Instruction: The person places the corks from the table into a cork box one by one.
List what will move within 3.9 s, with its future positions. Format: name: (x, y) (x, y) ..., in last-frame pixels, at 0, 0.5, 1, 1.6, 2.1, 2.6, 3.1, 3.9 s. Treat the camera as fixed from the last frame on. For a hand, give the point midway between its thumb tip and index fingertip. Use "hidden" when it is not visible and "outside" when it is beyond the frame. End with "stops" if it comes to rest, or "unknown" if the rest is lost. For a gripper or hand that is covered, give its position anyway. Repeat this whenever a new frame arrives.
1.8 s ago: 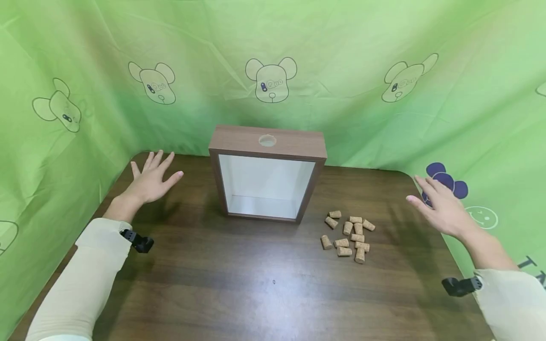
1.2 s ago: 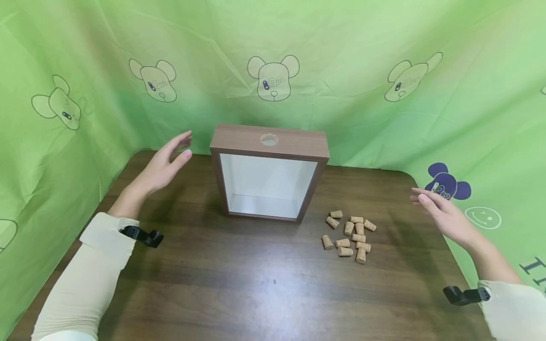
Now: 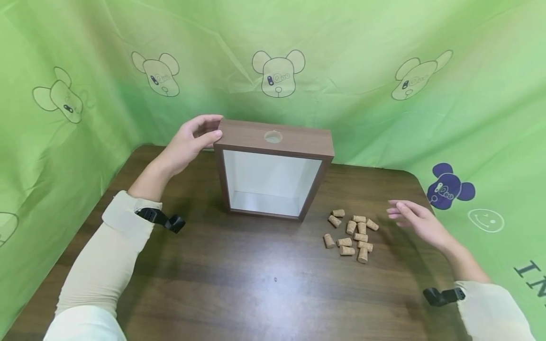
wine cork: (372, 224) (372, 224) (371, 223) (373, 222) (388, 202) (394, 179) (385, 152) (335, 120)
right hand: (407, 204) (395, 215) (382, 219) (385, 220) (402, 204) (406, 181) (397, 152) (345, 120)

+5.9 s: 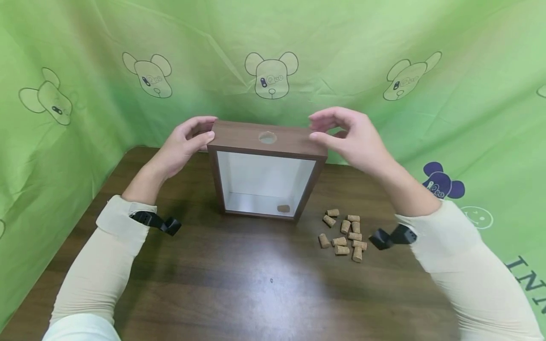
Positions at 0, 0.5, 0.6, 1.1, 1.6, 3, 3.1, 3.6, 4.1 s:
wine cork: (360, 244) (360, 244) (360, 244) (360, 244) (360, 244) (368, 236) (370, 232) (380, 215) (383, 209)
right hand: (324, 129) (383, 171) (389, 179) (395, 219) (385, 243) (387, 237) (389, 233) (398, 216) (399, 204)

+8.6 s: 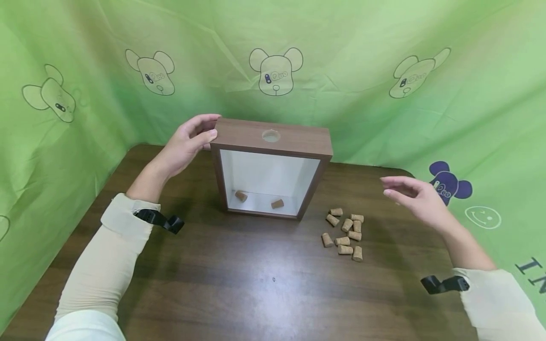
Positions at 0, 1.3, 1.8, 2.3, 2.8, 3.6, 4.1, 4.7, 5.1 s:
wine cork: (357, 217) (357, 217) (356, 216) (357, 218) (358, 216) (380, 195) (387, 177) (363, 146) (345, 123)
right hand: (396, 187) (377, 211) (371, 212) (375, 217) (374, 215) (396, 196) (406, 179) (382, 146) (364, 123)

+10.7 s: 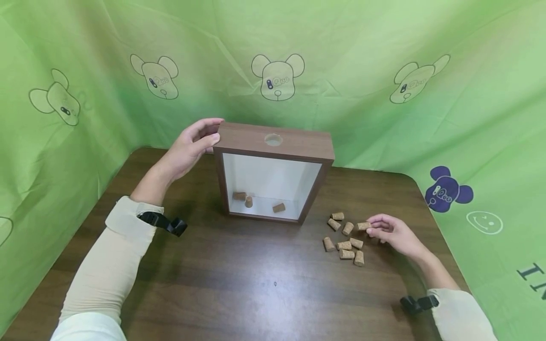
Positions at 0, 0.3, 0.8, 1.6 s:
wine cork: (364, 225) (373, 212) (379, 191) (361, 132)
right hand: (382, 226) (390, 216) (399, 190) (378, 129)

